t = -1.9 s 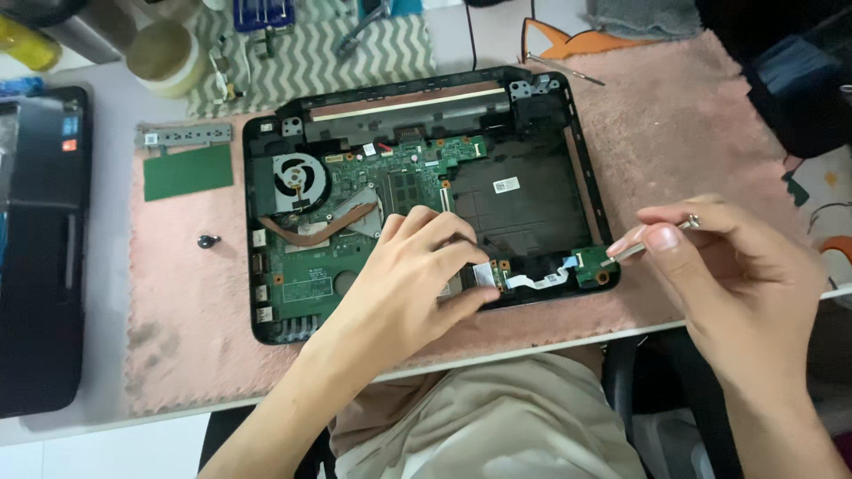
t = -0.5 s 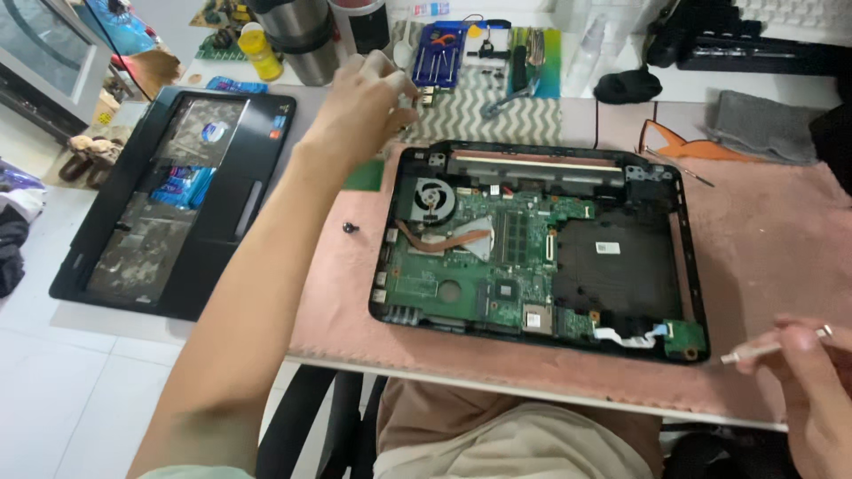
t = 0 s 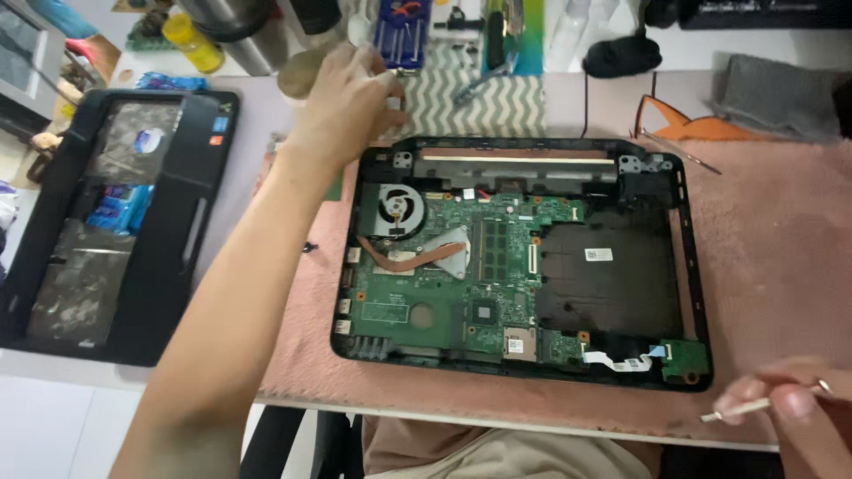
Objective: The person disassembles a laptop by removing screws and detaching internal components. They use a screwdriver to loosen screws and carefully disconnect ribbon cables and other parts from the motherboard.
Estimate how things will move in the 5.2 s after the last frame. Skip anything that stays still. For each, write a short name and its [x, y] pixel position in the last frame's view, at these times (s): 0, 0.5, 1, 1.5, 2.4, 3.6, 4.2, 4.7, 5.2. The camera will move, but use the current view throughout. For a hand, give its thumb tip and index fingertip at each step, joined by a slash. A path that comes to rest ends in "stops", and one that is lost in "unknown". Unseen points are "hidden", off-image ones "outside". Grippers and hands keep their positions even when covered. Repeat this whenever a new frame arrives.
silver precision screwdriver: [756, 404] [784, 343] [771, 345] [807, 349] [669, 261] [522, 146] [537, 137] [598, 93] [557, 122]
small green daughterboard: [686, 362] [686, 362] [686, 362] [686, 362] [640, 256] [517, 165] [508, 154] [504, 184] [503, 180]
white ribbon cable with blue ends: [623, 363] [623, 363] [651, 355] [652, 351] [621, 255] [462, 194] [482, 120] [497, 142] [517, 147]
left hand: [400, 117]/[395, 92] [467, 160]/[454, 158] [654, 358]/[639, 348] [664, 351]/[657, 347] [630, 269]/[616, 271] [495, 170]/[496, 142] [482, 152]/[478, 114] [494, 176]/[495, 153] [499, 177]/[494, 149]
right hand: [789, 392]/[739, 403] [802, 323]/[790, 318] [801, 338]/[773, 334] outside/[798, 316] [646, 279]/[643, 235] [530, 164]/[523, 123] [515, 159]/[517, 156] [588, 75]/[566, 115] [541, 130]/[535, 127]

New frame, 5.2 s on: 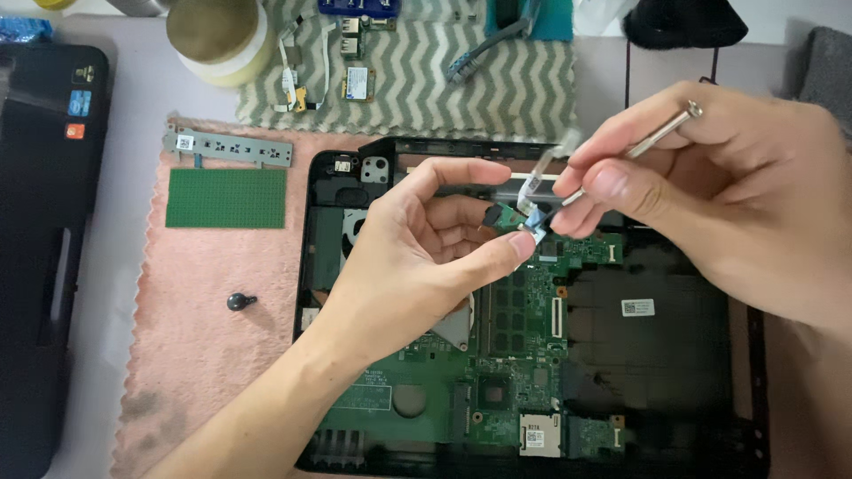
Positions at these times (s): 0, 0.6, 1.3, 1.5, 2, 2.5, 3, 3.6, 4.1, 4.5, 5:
silver precision screwdriver: [620, 164] [608, 182] [642, 177] [624, 182] [581, 195] hidden hidden hidden hidden [544, 103] [511, 179]
small green daughterboard: [516, 224] [523, 234] [518, 225] [517, 224] [511, 228] [503, 225] [498, 227] [493, 243] [485, 196] [454, 174] [446, 168]
white ribbon cable with blue ends: [538, 173] [553, 183] [548, 163] [547, 154] [555, 179] [561, 190] [591, 141] [276, 52] [269, 41] [262, 33] [262, 33]
left hand: [523, 243]/[507, 181] [528, 249]/[516, 189] [526, 245]/[513, 180] [526, 246]/[510, 178] [529, 252]/[527, 204] [523, 242]/[534, 209] [513, 240]/[522, 213] [520, 250]/[531, 246] [508, 209]/[497, 176] [432, 168]/[437, 114] [412, 140]/[425, 107]
right hand: [593, 175]/[581, 163] [582, 205]/[565, 203] [620, 174]/[575, 200] [576, 213]/[532, 205] [549, 224]/[538, 233] [536, 216]/[549, 242] [568, 184]/[593, 211] [291, 74]/[336, 93] [335, 1]/[370, 41] [506, 173]/[488, 127] [477, 212]/[456, 175]

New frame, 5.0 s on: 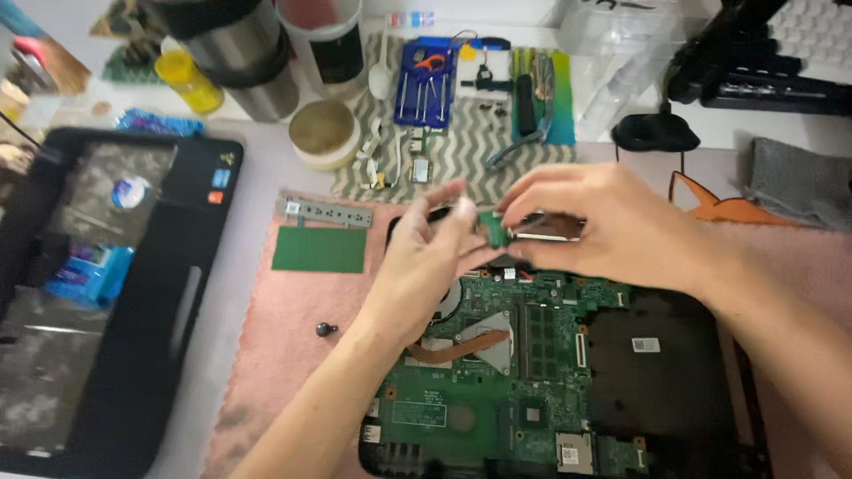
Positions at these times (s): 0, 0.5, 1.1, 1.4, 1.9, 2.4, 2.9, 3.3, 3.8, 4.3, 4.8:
silver precision screwdriver: [543, 237] [479, 132] [533, 138] [679, 220] [660, 317] [626, 348] [606, 363] stops
small green daughterboard: [493, 229] [451, 141] [454, 150] [454, 150] [454, 150] hidden hidden hidden hidden hidden hidden
left hand: [469, 208]/[473, 186] [339, 171]/[337, 153] [333, 163]/[330, 149] [417, 169]/[415, 165] [536, 398]/[539, 294] [538, 416]/[566, 309] [528, 417]/[558, 306] [526, 418]/[555, 306] [530, 416]/[554, 308] [531, 411]/[553, 308] [532, 412]/[547, 299]
right hand: [518, 260]/[502, 233] [463, 161]/[463, 138] [517, 153]/[517, 141] [673, 237]/[647, 229] [678, 309]/[663, 296] [644, 337]/[630, 334] [623, 355]/[609, 347] [620, 361]/[606, 350] [617, 358]/[593, 351] [615, 355]/[588, 361] [619, 357]/[593, 369]

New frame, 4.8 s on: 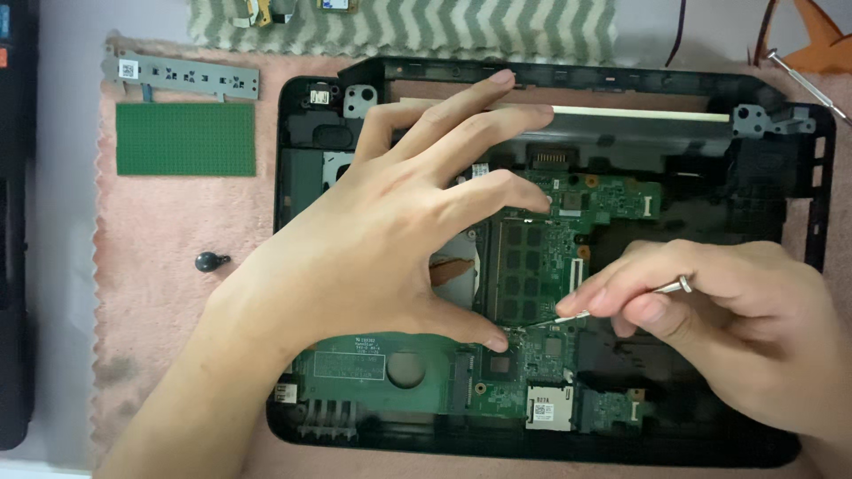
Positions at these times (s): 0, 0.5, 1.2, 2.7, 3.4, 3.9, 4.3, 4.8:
silver precision screwdriver: [607, 306] [620, 321] [583, 364] [627, 265] [607, 272] [605, 273] [630, 276] [605, 303]
left hand: [501, 357]/[533, 211] [499, 355]/[540, 223] [502, 352]/[523, 234] [527, 323]/[523, 199] [516, 210]/[504, 189] [529, 209]/[528, 100] [535, 208]/[525, 71] [538, 206]/[520, 55]
right hand: [633, 297]/[591, 307] [637, 315]/[590, 323] [608, 384]/[613, 439] [630, 281]/[654, 281] [590, 275]/[624, 306] [587, 267]/[592, 302] [609, 269]/[640, 296] [602, 307]/[574, 295]

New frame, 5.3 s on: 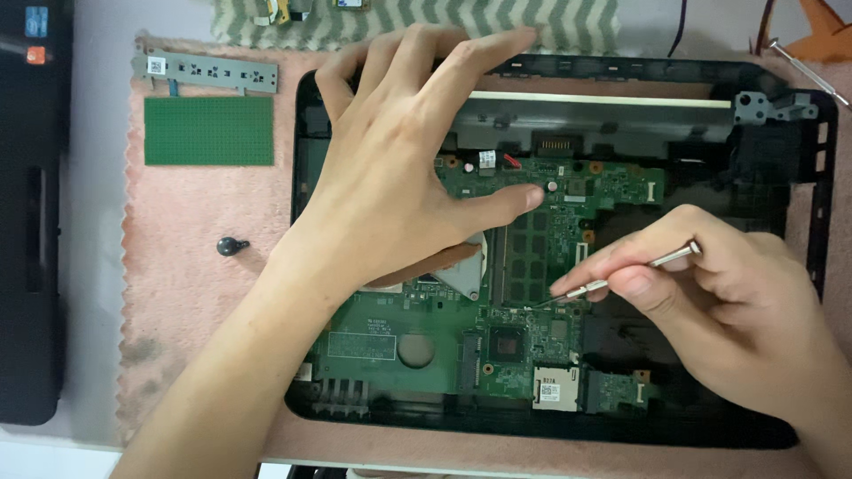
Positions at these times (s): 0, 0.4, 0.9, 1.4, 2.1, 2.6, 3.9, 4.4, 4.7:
silver precision screwdriver: [615, 277] [609, 280] [609, 293] [678, 230] [687, 224] [622, 223] [634, 220] [627, 225] [627, 226]
green RAM module: [530, 259] [530, 259] [530, 259] [519, 259] [509, 264] [574, 255] outside outside outside
left hand: [537, 191]/[522, 45] [538, 192]/[522, 48] [525, 167]/[516, 51] [538, 339]/[549, 203] [578, 340]/[583, 196] [585, 328]/[628, 182] [381, 8]/outside [448, 21]/outside [450, 22]/outside
right hand: [618, 268]/[597, 276] [609, 274]/[581, 280] [607, 287]/[583, 294] [688, 208]/[652, 222] [696, 189]/[648, 238] [616, 244]/[593, 233] [613, 235]/[581, 251] [609, 237]/[581, 260] [611, 239]/[585, 266]

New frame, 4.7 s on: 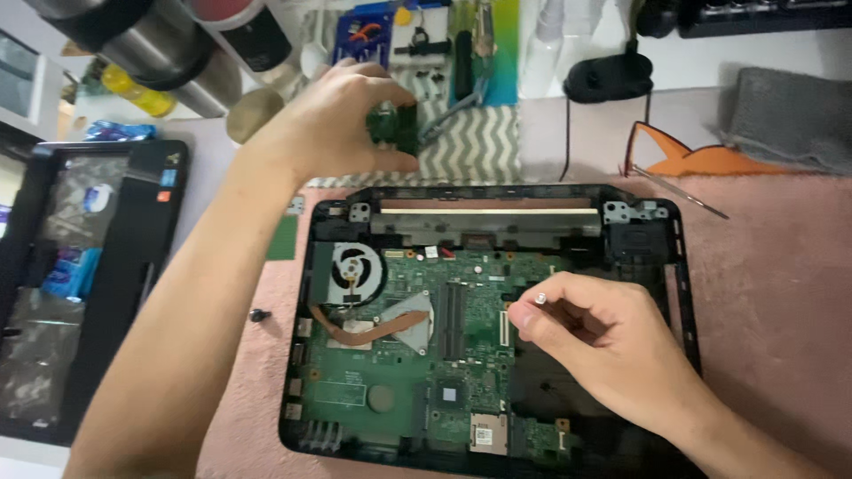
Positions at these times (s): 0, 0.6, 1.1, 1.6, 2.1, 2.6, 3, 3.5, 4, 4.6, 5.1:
silver precision screwdriver: [535, 301] [666, 227] [667, 219] [594, 255] [588, 234] [582, 240] [571, 239] [572, 237] [573, 235] [562, 233] [557, 231]
left hand: [412, 169]/[410, 97] [416, 170]/[420, 103] [440, 168]/[445, 118] [439, 245]/[448, 224] [439, 247]/[440, 235] [438, 246]/[440, 238] [438, 246]/[440, 238] [440, 245]/[444, 232] stops
right hand: [521, 310]/[511, 333] [681, 195]/[636, 192] [690, 187]/[651, 216] [584, 255]/[593, 238] [592, 230]/[608, 222] [586, 237]/[597, 224] [583, 227]/[586, 198] [575, 233]/[583, 196] [571, 226]/[574, 192] [554, 237]/[574, 228] [562, 226]/[572, 201]

